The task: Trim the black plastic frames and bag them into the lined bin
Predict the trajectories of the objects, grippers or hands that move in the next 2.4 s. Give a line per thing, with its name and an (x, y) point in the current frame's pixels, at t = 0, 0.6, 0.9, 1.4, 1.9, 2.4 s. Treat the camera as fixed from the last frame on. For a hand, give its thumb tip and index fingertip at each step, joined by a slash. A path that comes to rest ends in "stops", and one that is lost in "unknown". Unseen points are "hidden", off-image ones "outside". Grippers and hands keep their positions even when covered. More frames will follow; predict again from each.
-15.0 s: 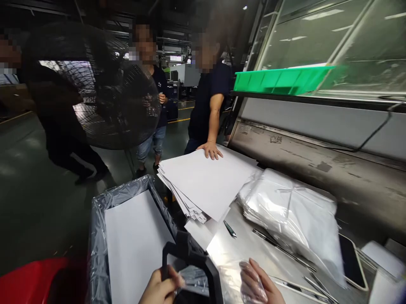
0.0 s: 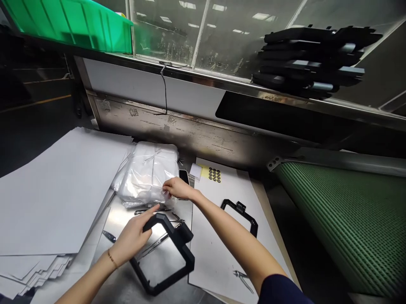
black plastic frame: (162, 252) (161, 232) (154, 241) (162, 244) (156, 226) (147, 242)
clear plastic bag: (150, 177) (150, 175) (157, 178) (157, 181) (157, 176) (202, 185)
left hand: (154, 226)/(162, 209) (157, 213)/(162, 203) (156, 214)/(159, 197) (160, 217)/(164, 206) (153, 206)/(156, 199) (146, 222)/(148, 209)
right hand: (161, 190)/(162, 190) (160, 186)/(161, 186) (173, 161)/(170, 162) (175, 164)/(171, 166) (167, 148)/(163, 151) (233, 165)/(222, 169)

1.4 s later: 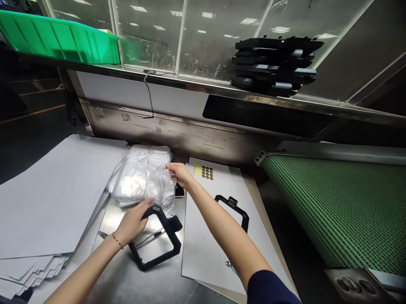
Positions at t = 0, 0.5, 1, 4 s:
black plastic frame: (154, 238) (149, 222) (139, 237) hidden
clear plastic bag: (149, 180) (149, 176) (184, 178) hidden
left hand: (153, 213)/(157, 203) (145, 204)/(149, 197) (139, 218)/(141, 207) unknown
right hand: (165, 163)/(162, 165) (157, 149)/(154, 152) (209, 159)/(202, 163) outside

